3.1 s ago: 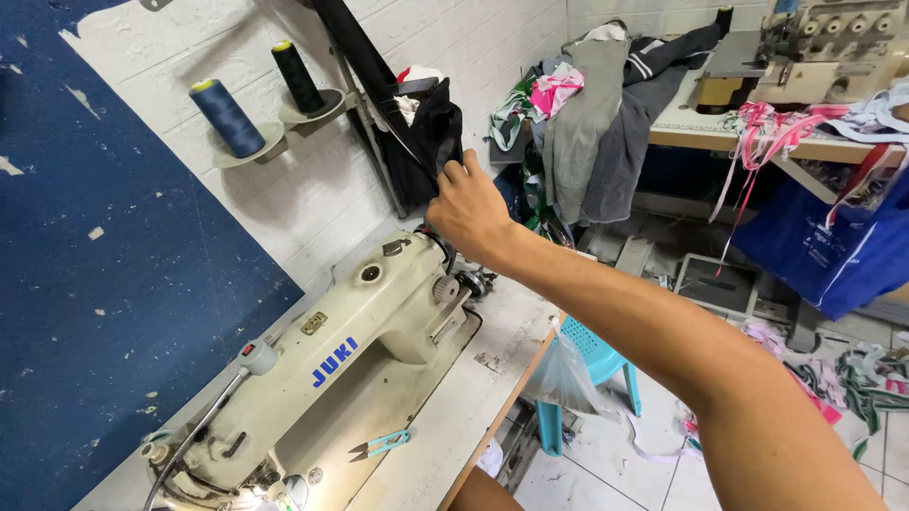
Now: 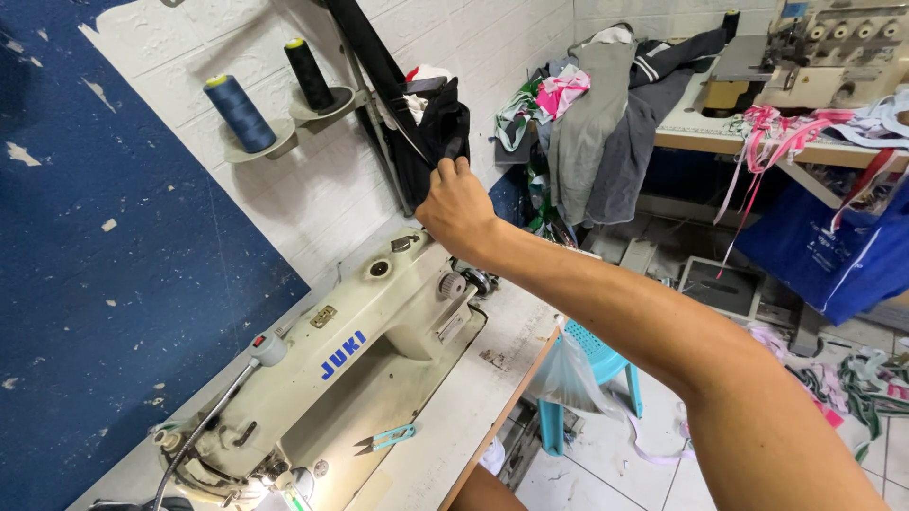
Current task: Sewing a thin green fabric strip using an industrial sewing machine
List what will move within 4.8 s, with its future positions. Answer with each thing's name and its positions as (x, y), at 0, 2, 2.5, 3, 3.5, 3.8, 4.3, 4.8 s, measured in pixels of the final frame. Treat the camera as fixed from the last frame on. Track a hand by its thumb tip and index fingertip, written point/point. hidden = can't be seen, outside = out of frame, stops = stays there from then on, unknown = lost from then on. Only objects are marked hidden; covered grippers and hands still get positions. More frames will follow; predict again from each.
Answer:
right hand: (448, 210)/(448, 203) (445, 212)/(449, 206) (440, 215)/(447, 207) (446, 225)/(450, 221) (450, 225)/(453, 218) (453, 228)/(448, 223) (458, 231)/(452, 224) (459, 231)/(452, 224)

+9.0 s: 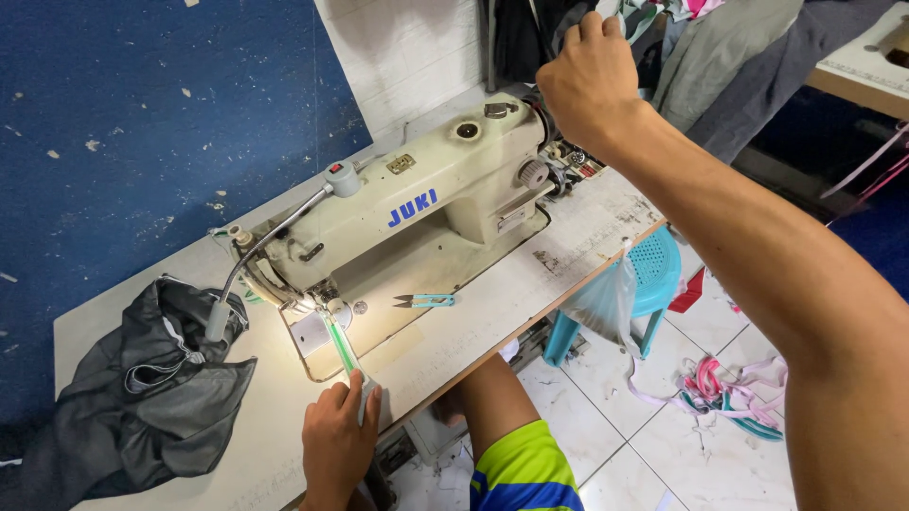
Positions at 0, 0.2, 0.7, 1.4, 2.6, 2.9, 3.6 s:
green oil bottle with red nozzle: hidden hidden hidden hidden (553, 98) (607, 98) (575, 257)
right hand: (574, 97)/(567, 88) (569, 94)/(563, 84) (555, 82)/(552, 75) (558, 83)/(555, 81) (580, 93)/(576, 82) (592, 119)/(606, 102) (572, 267)/(576, 251)

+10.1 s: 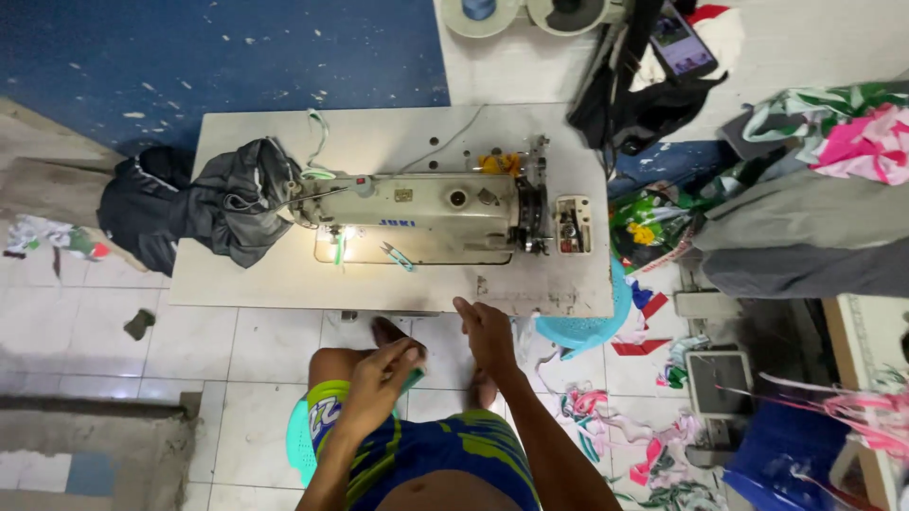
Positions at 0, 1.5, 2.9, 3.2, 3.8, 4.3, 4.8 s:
thin green and white fabric strip: (339, 248) (339, 248) (339, 248) (335, 236) (334, 239) (335, 235) (337, 229)
left hand: (414, 355)/(418, 344) (285, 250)/(288, 243) (313, 265)/(316, 256) (308, 280)/(310, 266) (309, 274)/(309, 262) (313, 264)/(313, 255) (316, 258)/(316, 246)
right hand: (457, 302)/(469, 335) (352, 335)/(360, 334) (357, 269)/(346, 255) (337, 268)/(320, 256) (331, 270)/(321, 263) (333, 264)/(322, 257) (335, 257)/(324, 250)

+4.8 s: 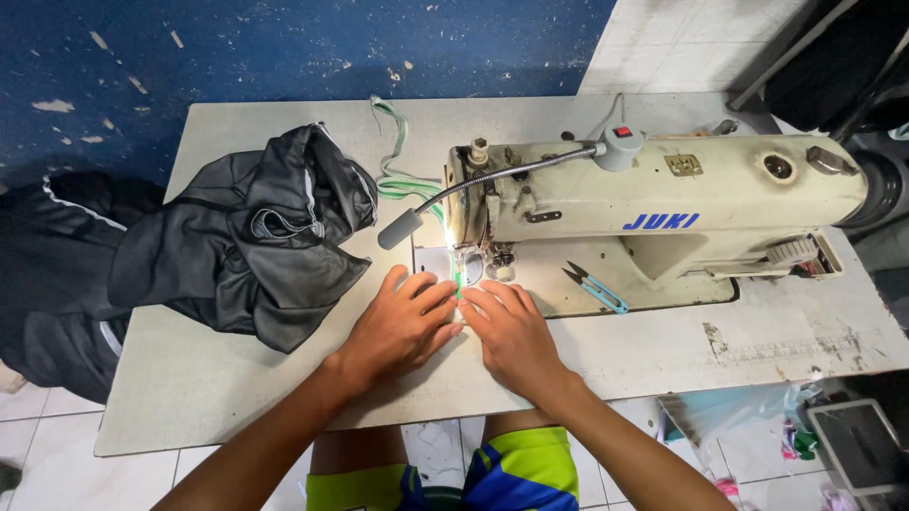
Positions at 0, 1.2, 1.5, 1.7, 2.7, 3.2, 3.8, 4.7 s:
thin green and white fabric strip: (457, 275) (444, 237) (445, 240) (449, 244) (474, 363) (484, 363) (476, 364) (474, 369)
left hand: (456, 325)/(456, 302) (451, 293)/(451, 272) (414, 217)/(424, 181) (402, 193)/(401, 176) unknown
right hand: (487, 321)/(462, 309) (485, 305)/(466, 283) (486, 302)/(471, 283) (481, 298)/(473, 282) (481, 302)/(478, 290) (461, 319)/(463, 310) (457, 318)/(459, 306) (454, 322)/(460, 305)

